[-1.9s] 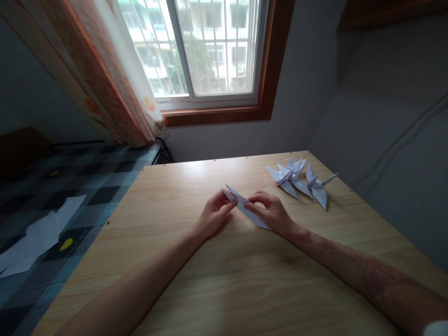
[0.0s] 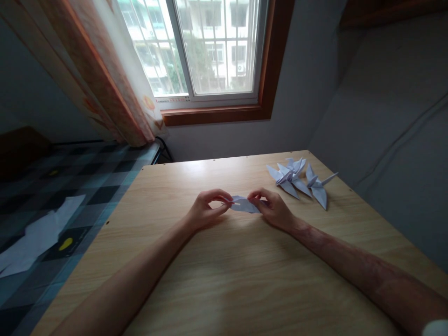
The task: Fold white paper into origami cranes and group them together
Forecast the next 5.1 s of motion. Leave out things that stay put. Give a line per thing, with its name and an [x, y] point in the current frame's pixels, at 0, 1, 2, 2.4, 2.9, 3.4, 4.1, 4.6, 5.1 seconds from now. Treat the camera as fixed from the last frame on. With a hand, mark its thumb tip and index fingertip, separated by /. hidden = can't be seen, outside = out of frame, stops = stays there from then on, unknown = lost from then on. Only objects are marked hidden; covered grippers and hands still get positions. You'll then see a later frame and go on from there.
left hand: [232, 205]/[233, 202] [232, 203]/[229, 204] [234, 207]/[235, 210] [230, 206]/[232, 208] [228, 201]/[227, 199] [238, 207]/[240, 210] [240, 206]/[238, 205] [245, 205]/[243, 198] [244, 203]/[240, 205]

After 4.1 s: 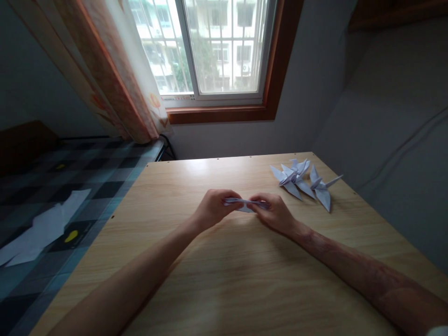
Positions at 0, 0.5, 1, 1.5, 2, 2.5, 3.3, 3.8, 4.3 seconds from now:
partly folded white paper crane: [246, 205] [248, 196] [248, 199] [247, 202] [247, 205] [247, 209] [241, 209] [241, 213] [242, 220]
left hand: [244, 205]/[242, 204] [249, 204]/[247, 197] [247, 202]/[243, 204] [246, 203]/[232, 204] [248, 203]/[241, 203] [246, 202]/[240, 191] [248, 202]/[247, 205] [249, 206]/[245, 210] [251, 212]/[247, 216]
right hand: [248, 205]/[247, 206] [252, 196]/[249, 196] [249, 200]/[246, 201] [247, 203]/[248, 204] [245, 202]/[245, 208] [250, 199]/[248, 207] [247, 204]/[247, 211] [251, 194]/[254, 196] [252, 197]/[251, 205]

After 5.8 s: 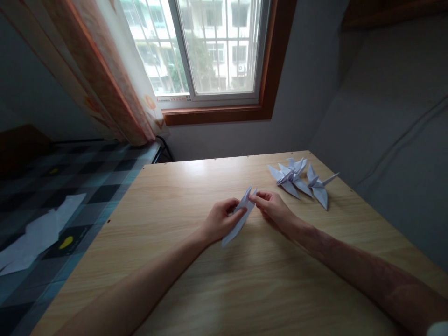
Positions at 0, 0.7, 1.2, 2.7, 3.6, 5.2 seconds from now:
left hand: [249, 210]/[247, 212] [249, 206]/[249, 210] [251, 209]/[250, 213] [249, 212]/[252, 216] [248, 210]/[249, 214] [241, 198]/[241, 209]
right hand: [248, 196]/[251, 204] [248, 197]/[251, 204] [244, 204]/[246, 205] [250, 194]/[250, 202] [242, 203]/[247, 206] [241, 205]/[246, 206]

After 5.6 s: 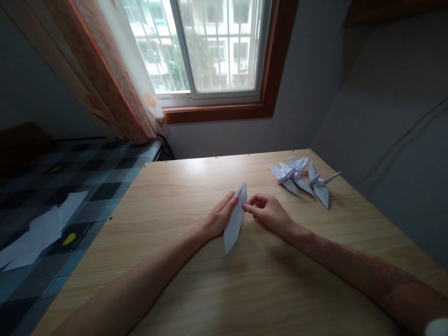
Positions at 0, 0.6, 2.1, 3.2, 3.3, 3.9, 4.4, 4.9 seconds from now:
partly folded white paper crane: [235, 218] [243, 200] [243, 202] [244, 206] stops
left hand: [240, 196]/[242, 202] [243, 200]/[239, 198] [238, 207]/[238, 208] [236, 201]/[239, 205] [235, 201]/[238, 205] [236, 206]/[237, 208] [239, 213]/[241, 212] [239, 213]/[241, 212]
right hand: [241, 206]/[246, 211] [250, 195]/[257, 183] [250, 203]/[249, 205] [253, 200]/[250, 200] [253, 201]/[250, 202] [253, 207]/[254, 207] [251, 216]/[252, 213] [252, 212]/[251, 211]

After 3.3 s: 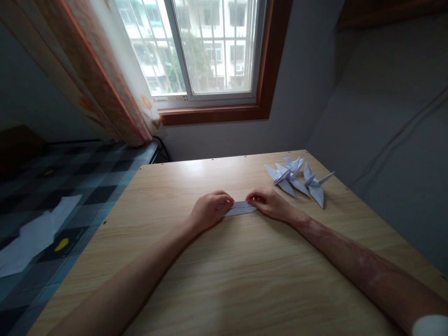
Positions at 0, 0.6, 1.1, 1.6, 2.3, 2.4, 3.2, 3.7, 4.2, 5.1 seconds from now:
left hand: [231, 203]/[234, 207] [233, 208]/[233, 210] [235, 215]/[237, 214] [236, 215]/[238, 214] [234, 212]/[239, 203] [234, 211]/[238, 204] [234, 210]/[237, 208] [231, 203]/[233, 202] [234, 208]/[232, 207] [233, 203]/[233, 205]
right hand: [249, 202]/[247, 204] [250, 208]/[250, 209] [248, 218]/[248, 215] [249, 214]/[247, 213] [250, 201]/[247, 201] [250, 201]/[246, 199] [248, 205]/[247, 201] [249, 200]/[247, 198] [250, 200]/[249, 200] [250, 198]/[251, 198]

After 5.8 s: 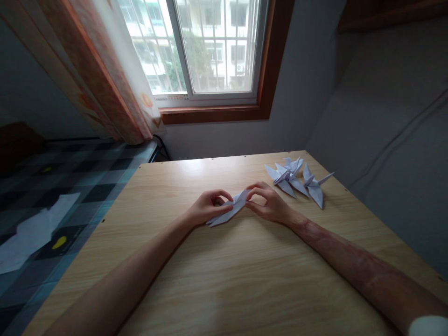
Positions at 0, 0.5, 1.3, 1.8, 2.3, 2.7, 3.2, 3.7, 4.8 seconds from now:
left hand: [235, 208]/[233, 205] [235, 204]/[232, 202] [235, 207]/[237, 209] [235, 210]/[240, 212] [235, 212]/[237, 208] [233, 208]/[237, 209] [232, 206]/[236, 204] [234, 209]/[236, 208] [237, 214]/[239, 202]
right hand: [246, 204]/[248, 202] [247, 207]/[245, 202] [245, 214]/[244, 209] [244, 212]/[244, 207] [247, 203]/[248, 204] [246, 209]/[245, 206] [244, 211]/[244, 207] [244, 210]/[244, 210] [246, 205]/[246, 205]

